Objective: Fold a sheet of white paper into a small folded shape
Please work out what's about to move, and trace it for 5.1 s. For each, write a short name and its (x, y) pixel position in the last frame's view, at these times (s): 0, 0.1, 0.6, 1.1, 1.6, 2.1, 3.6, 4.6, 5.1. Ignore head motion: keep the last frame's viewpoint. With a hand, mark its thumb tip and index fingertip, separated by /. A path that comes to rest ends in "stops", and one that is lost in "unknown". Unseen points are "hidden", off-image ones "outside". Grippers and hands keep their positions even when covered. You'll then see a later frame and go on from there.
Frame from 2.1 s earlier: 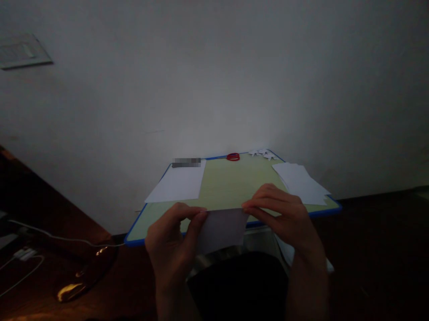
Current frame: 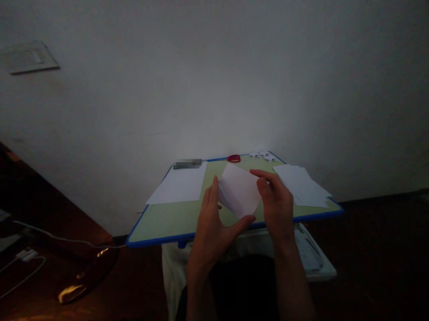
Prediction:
folded sheet of white paper: (239, 190) (239, 187) (234, 185) (231, 185) (219, 181) (218, 182) (245, 222) (241, 216) (242, 219)
left hand: (250, 216)/(219, 175) (244, 208)/(215, 175) (224, 191)/(221, 181) (247, 206)/(241, 187) (211, 192)/(206, 185) (211, 190)/(206, 184) (231, 208)/(229, 192) (228, 205)/(222, 189) (229, 205)/(227, 196)
right hand: (256, 177)/(250, 174) (258, 181)/(249, 169) (235, 207)/(249, 161) (237, 194)/(241, 167) (247, 187)/(256, 166) (246, 187)/(262, 160) (253, 183)/(256, 180) (249, 188)/(256, 170) (250, 187)/(254, 181)

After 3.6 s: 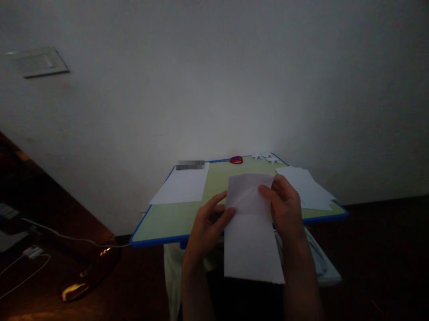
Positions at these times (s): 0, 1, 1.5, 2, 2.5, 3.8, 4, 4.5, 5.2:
folded sheet of white paper: (250, 224) (246, 218) (247, 221) (251, 232) (252, 242) (237, 227) (239, 228) (241, 197) (239, 206)
left hand: (236, 209)/(233, 194) (233, 206)/(227, 190) (234, 206)/(231, 197) (232, 201)/(229, 196) (234, 204)/(232, 202) (234, 205)/(228, 197) (231, 202)/(228, 196) (232, 203)/(228, 189) (231, 198)/(227, 186)
right hand: (258, 185)/(261, 182) (254, 190)/(261, 172) (255, 189)/(259, 183) (254, 197)/(252, 195) (249, 204)/(246, 201) (241, 207)/(234, 190) (243, 204)/(236, 191) (242, 201)/(242, 176) (243, 204)/(237, 191)

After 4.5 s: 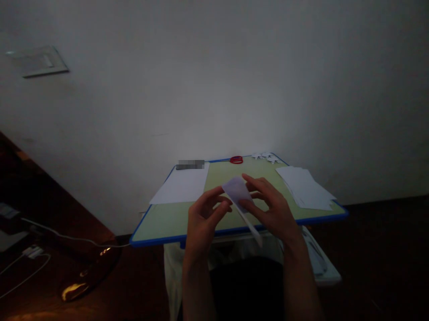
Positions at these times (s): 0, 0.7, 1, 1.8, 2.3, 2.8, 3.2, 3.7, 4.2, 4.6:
folded sheet of white paper: (239, 196) (237, 205) (240, 209) (244, 211) (244, 211) (243, 211) (243, 211) (244, 214) (241, 220) (242, 222)
left hand: (230, 202)/(226, 188) (229, 197)/(225, 185) (230, 200)/(229, 188) (229, 199)/(232, 191) (228, 200)/(231, 191) (229, 201)/(233, 193) (228, 201)/(234, 195) (229, 205)/(233, 199) (233, 209)/(242, 206) (237, 211)/(243, 208)
right hand: (240, 200)/(240, 175) (241, 203)/(235, 190) (241, 204)/(237, 190) (243, 203)/(240, 189) (243, 203)/(238, 190) (243, 203)/(237, 191) (243, 201)/(237, 191) (244, 208)/(237, 197) (241, 214)/(237, 206) (245, 211)/(236, 207)

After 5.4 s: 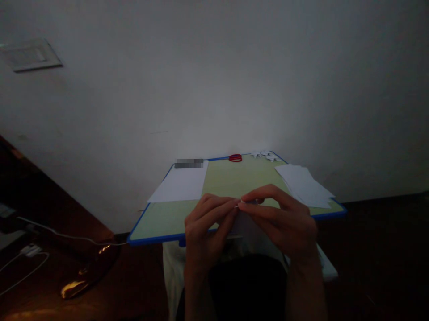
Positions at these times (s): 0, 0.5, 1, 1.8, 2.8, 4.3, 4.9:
folded sheet of white paper: (244, 226) (244, 227) (244, 227) (243, 220) (245, 224) (248, 251) (256, 242)
left hand: (237, 210)/(245, 205) (235, 208)/(244, 205) (236, 208)/(245, 203) (236, 209)/(244, 211) (235, 216)/(243, 216) (244, 218)/(246, 227) (240, 219)/(247, 223)
right hand: (250, 209)/(237, 208) (248, 209)/(237, 205) (248, 210)/(239, 203) (245, 211)/(246, 214) (247, 223)/(255, 220) (258, 235)/(267, 239) (257, 230)/(259, 226)

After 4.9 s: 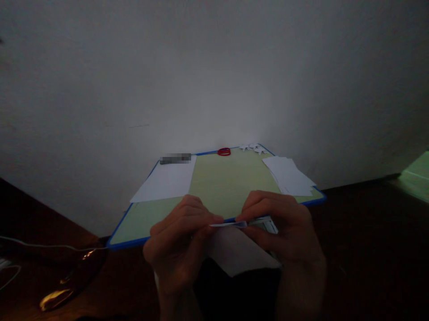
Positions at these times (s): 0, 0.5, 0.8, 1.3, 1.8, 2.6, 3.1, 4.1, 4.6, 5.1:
folded sheet of white paper: (236, 248) (234, 240) (234, 243) (232, 236) (235, 238) (229, 242) (228, 238) (225, 224) (223, 229) (219, 222)
left hand: (219, 222)/(226, 227) (218, 220)/(223, 222) (216, 221)/(222, 219) (212, 218)/(216, 215) (212, 211)/(218, 213) (215, 218)/(223, 216) (217, 218)/(222, 213) (219, 220)/(219, 217) (222, 222)/(224, 224) (220, 231)/(221, 227)
right hand: (238, 233)/(239, 230) (234, 226)/(234, 222) (234, 234)/(238, 225) (234, 224)/(234, 224) (238, 216)/(240, 225) (231, 227)/(223, 213) (234, 223)/(223, 215) (238, 218)/(238, 208) (230, 221)/(224, 222) (232, 217)/(234, 215)

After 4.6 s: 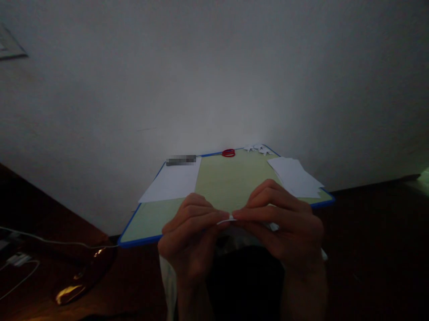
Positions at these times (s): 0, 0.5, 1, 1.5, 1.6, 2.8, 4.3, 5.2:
folded sheet of white paper: (231, 225) (228, 218) (233, 212) (217, 197) (217, 194) (231, 195) (228, 194) (189, 182)
left hand: (230, 218)/(232, 220) (229, 225)/(230, 222) (233, 219)/(233, 211) (190, 187)/(223, 207) (206, 189)/(218, 206) (211, 204)/(221, 189) (221, 212)/(220, 202) (190, 213)/(183, 183)
right hand: (237, 218)/(232, 218) (239, 214)/(241, 211) (250, 205)/(249, 210) (238, 198)/(233, 204) (234, 203)/(228, 209) (234, 209)/(234, 197) (230, 204)/(231, 196) (201, 257)/(197, 186)

